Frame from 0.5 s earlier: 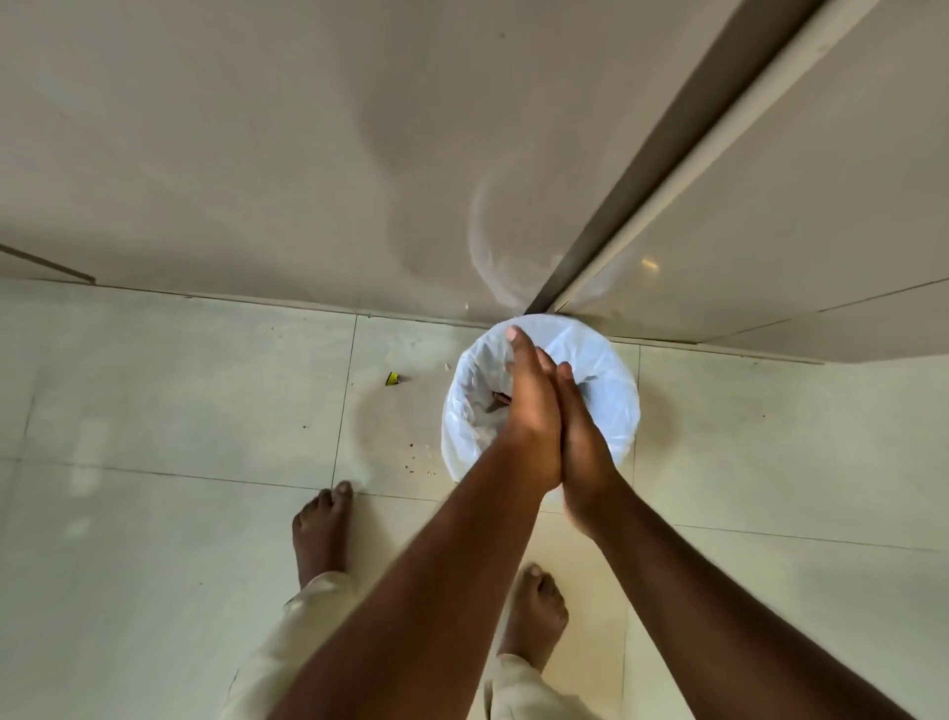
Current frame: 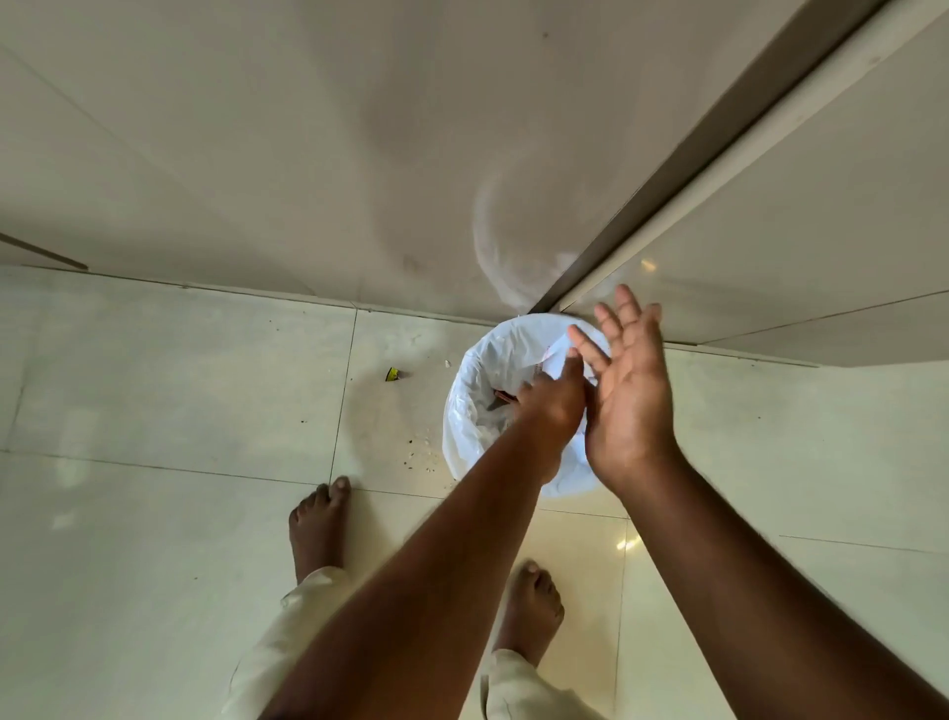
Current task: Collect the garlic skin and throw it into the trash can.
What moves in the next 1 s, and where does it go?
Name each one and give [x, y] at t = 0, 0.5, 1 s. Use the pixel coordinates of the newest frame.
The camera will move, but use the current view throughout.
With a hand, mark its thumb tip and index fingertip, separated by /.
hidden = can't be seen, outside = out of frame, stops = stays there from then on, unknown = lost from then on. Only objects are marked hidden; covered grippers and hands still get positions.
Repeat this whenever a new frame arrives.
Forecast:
right hand: [653, 303]/[624, 290] [598, 309]/[550, 326] unknown

